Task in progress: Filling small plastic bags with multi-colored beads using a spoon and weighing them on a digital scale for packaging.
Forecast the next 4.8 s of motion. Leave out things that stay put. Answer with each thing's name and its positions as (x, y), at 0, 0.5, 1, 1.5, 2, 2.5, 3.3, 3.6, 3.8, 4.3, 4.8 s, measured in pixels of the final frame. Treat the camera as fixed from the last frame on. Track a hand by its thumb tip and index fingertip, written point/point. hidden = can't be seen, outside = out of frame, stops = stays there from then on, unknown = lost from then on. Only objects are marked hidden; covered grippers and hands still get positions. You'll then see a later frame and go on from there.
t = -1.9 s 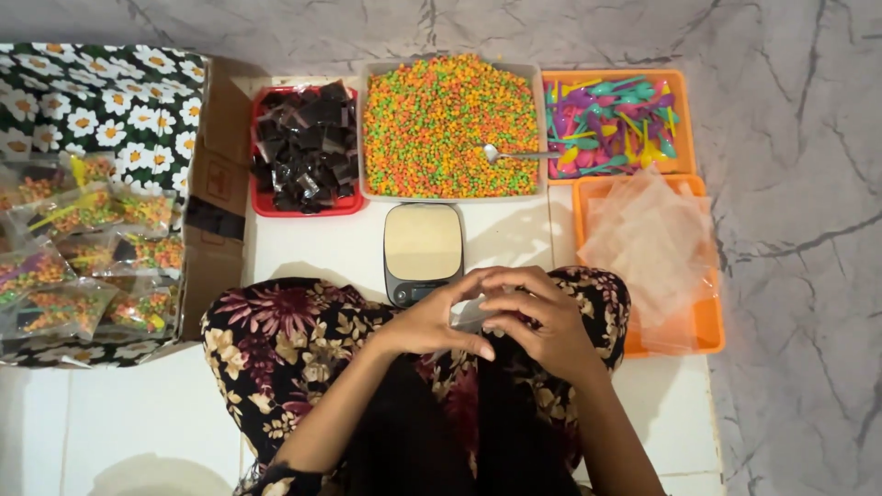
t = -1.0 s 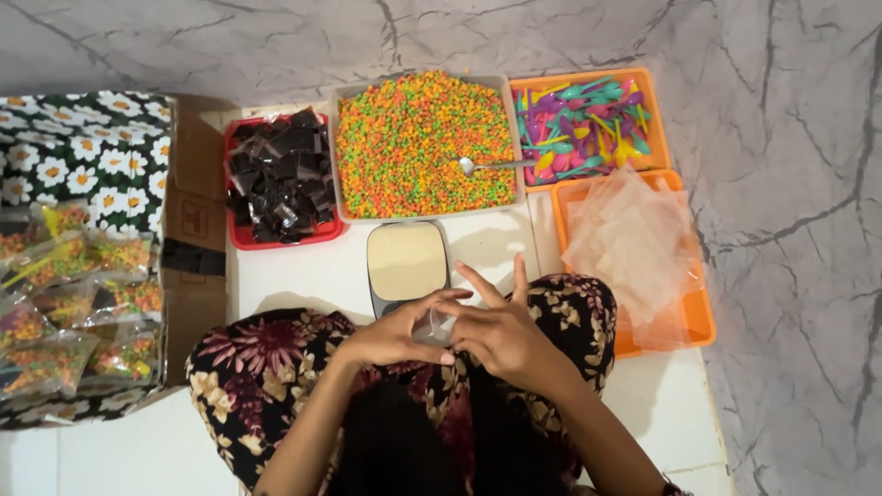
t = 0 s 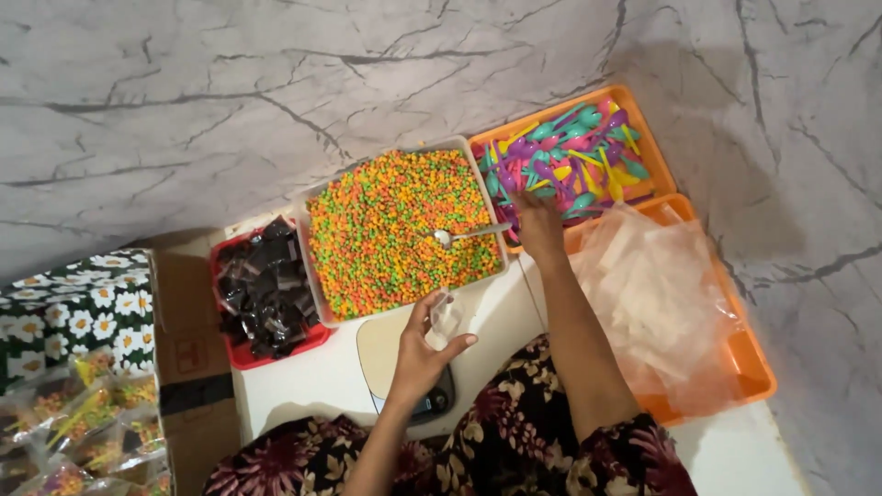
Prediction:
small clear plastic bag: (444, 321) (474, 297) (432, 335) (391, 391) (372, 409) (363, 373) (371, 313) (373, 280) (377, 266) (380, 256) (348, 289)
small teal plastic spoon: hidden hidden (506, 282) (396, 390) hidden hidden hidden hidden hidden hidden hidden
metal spoon: (467, 234) (467, 234) (467, 234) (467, 234) (467, 234) (467, 234) (442, 235) (436, 222) (430, 216) (404, 236) (445, 247)
left hand: (477, 339)/(444, 292) (507, 322)/(475, 271) (467, 361)/(437, 304) (415, 424)/(395, 360) (397, 417)/(382, 375) (384, 381)/(357, 354) (396, 323)/(364, 294) (394, 291)/(363, 268) (400, 278)/(366, 253) (404, 264)/(370, 239) (384, 296)/(339, 269)
right hand: (518, 226)/(509, 192) (520, 217)/(515, 210) (526, 263)/(544, 242) (417, 374)/(413, 365) (352, 426)/(359, 431) (490, 253)/(497, 231) (459, 224)/(455, 217) (468, 200)/(470, 189) (466, 186)/(465, 171) (443, 236)/(441, 213) (467, 231)/(466, 223)

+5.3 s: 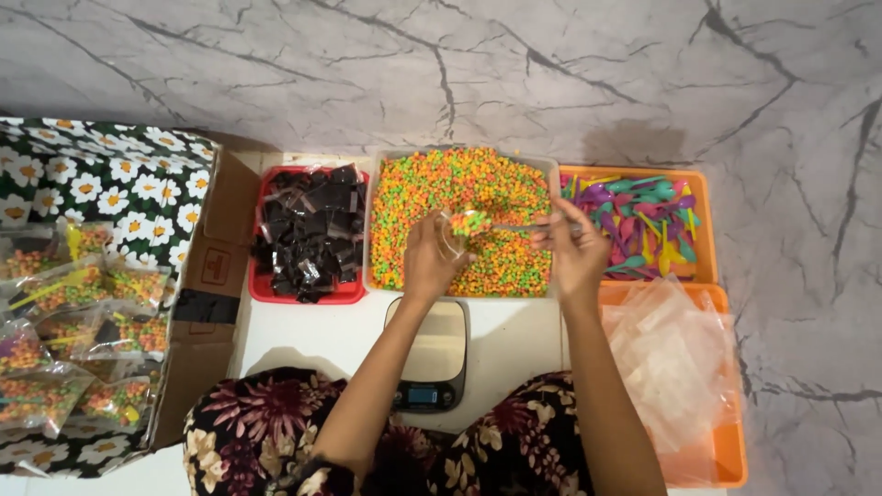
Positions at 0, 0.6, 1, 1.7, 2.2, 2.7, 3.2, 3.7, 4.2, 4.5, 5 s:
small clear plastic bag: (452, 234) (446, 243) (425, 260) (469, 241) (432, 253) (425, 243) (451, 235) (433, 268) (408, 349) (424, 343) (407, 354)
small teal plastic spoon: hidden hidden hidden hidden hidden hidden hidden hidden (393, 391) (409, 372) (383, 383)
metal spoon: (509, 227) (548, 246) (509, 258) (484, 255) (539, 270) (534, 244) (521, 233) (524, 278) (517, 268) stops
left hand: (477, 259)/(443, 212) (473, 259)/(447, 222) (457, 280)/(424, 232) (490, 265)/(465, 212) (413, 221)/(425, 198) (449, 265)/(422, 215) (472, 253)/(446, 208) (446, 275)/(441, 242) (396, 329)/(394, 294) (301, 362)/(285, 334) (307, 366)/(311, 365)
right hand: (558, 216)/(559, 198) (559, 248)/(561, 231) (546, 255)/(545, 246) (495, 260)/(492, 231) (555, 265)/(560, 252) (583, 249)/(586, 238) (578, 237)/(583, 221) (555, 286)/(584, 261) (420, 340)/(424, 317) (464, 333)/(468, 326) (458, 341)/(472, 324)

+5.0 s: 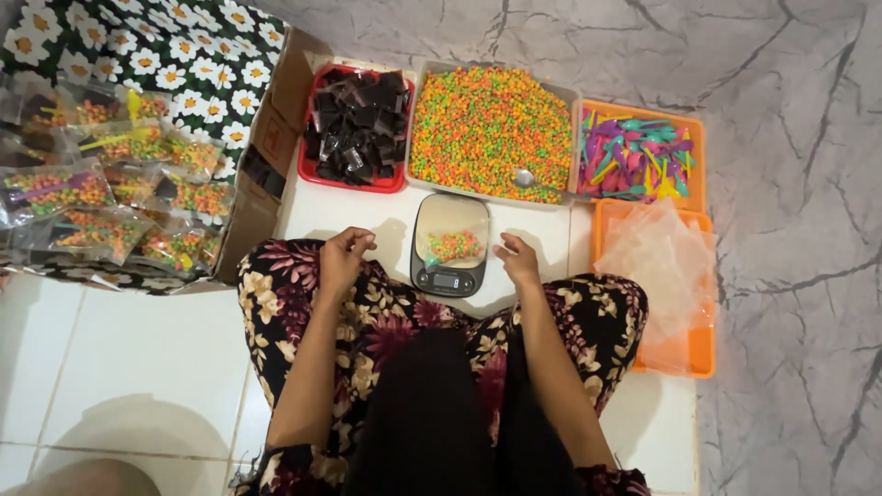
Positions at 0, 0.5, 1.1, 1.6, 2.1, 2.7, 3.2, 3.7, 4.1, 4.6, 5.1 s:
small clear plastic bag: (452, 244) (452, 244) (452, 244) (460, 236) (411, 167) (344, 136) (349, 141) (386, 180) (411, 209) (419, 232) (424, 235)
small dark brown sachet: hidden hidden hidden hidden hidden hidden (310, 144) (373, 166) (412, 202) (420, 227) (426, 231)
left hand: (371, 238)/(375, 238) (360, 246)/(353, 256) (363, 243)/(346, 210) (363, 226)/(349, 202) (308, 176)/(300, 157) (307, 147)/(307, 142) (315, 136)/(319, 132) (374, 156)/(377, 148) (414, 192)/(418, 185) (419, 218)/(419, 213) (411, 229)/(410, 218)
right hand: (492, 246)/(504, 235) (517, 241)/(522, 232) (490, 259)/(499, 244) (492, 238)/(494, 232) (447, 180)/(446, 173) (388, 155)/(383, 142) (382, 157)/(371, 150) (410, 193)/(406, 186) (433, 218)/(430, 213) (438, 228)/(436, 225) (448, 230)/(447, 232)

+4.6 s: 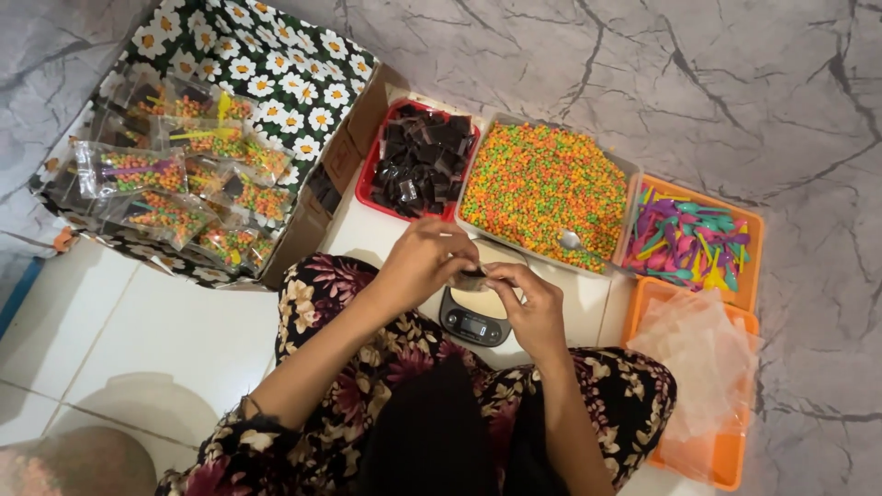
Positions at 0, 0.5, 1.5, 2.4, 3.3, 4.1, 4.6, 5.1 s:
small clear plastic bag: (471, 280) (475, 283) (489, 279) (478, 292) (449, 314) (457, 328) (424, 332) (404, 321)
small dark brown sachet: (471, 274) (477, 279) (485, 278) (476, 294) (450, 306) (458, 315) (428, 320) (409, 311)
left hand: (472, 265)/(473, 260) (463, 275)/(463, 263) (476, 285)/(474, 281) (472, 287)/(469, 290) (450, 293)/(448, 291) (452, 304)/(448, 292) (417, 308)/(413, 285) (396, 299)/(391, 283)
right hand: (489, 279)/(489, 277) (498, 282)/(497, 285) (511, 277)/(505, 281) (490, 294)/(483, 287) (464, 300)/(448, 293) (465, 301)/(476, 279) (442, 304)/(449, 281) (425, 296)/(434, 263)

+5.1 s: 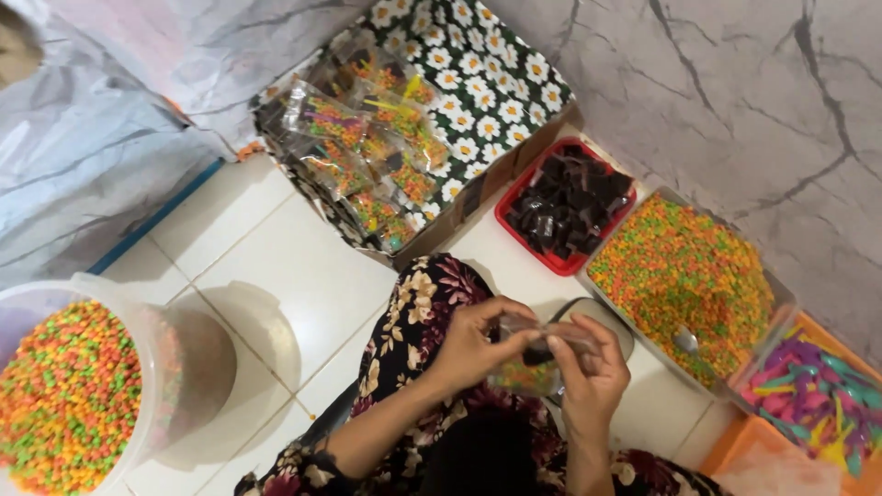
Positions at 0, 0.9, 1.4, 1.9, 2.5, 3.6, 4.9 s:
small clear plastic bag: (528, 361) (511, 368) (516, 346) (374, 215) (452, 258) (419, 237) (396, 226)
small dark brown sachet: (536, 353) (519, 350) (516, 335) (354, 200) (446, 235) (411, 213) hidden
left hand: (531, 337)/(534, 320) (515, 334)/(515, 320) (502, 326)/(506, 316) (339, 201)/(333, 192) (438, 231)/(439, 230) (399, 201)/(399, 201) (526, 310)/(525, 309)
right hand: (554, 344)/(576, 316) (534, 337)/(549, 320) (546, 335)/(568, 309) (693, 406)/(701, 400) (641, 371)/(649, 356) (644, 406)/(645, 401) (669, 406)/(674, 399)

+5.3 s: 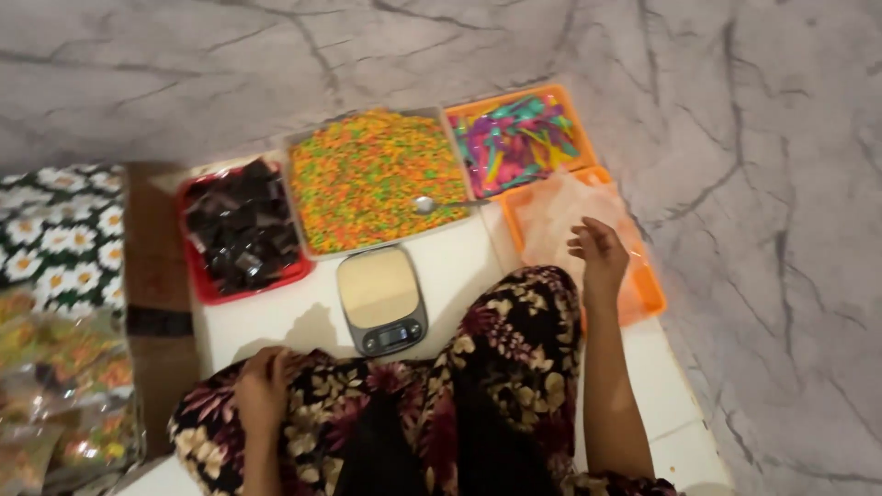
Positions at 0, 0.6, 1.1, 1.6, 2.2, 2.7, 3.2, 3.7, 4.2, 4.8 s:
small clear plastic bag: hidden hidden (607, 229) (579, 246) (461, 329) (432, 359) (443, 325) (426, 344) (431, 274) (462, 237)
left hand: (283, 355)/(280, 352) (274, 367)/(281, 360) (277, 367)/(275, 348) (370, 312)/(359, 286) (458, 317)/(437, 276) (429, 346)/(419, 310) (390, 355)/(406, 305) (444, 379)/(448, 320) (456, 298)/(448, 263) (493, 262)/(466, 218)
right hand: (585, 235)/(585, 222) (597, 264)/(624, 254) (609, 243)/(643, 231) (587, 251)/(591, 237) (468, 310)/(467, 294) (432, 324)/(438, 330) (472, 321)/(480, 320) (460, 342)/(451, 345) (476, 239)/(481, 236) (480, 199)/(480, 190)

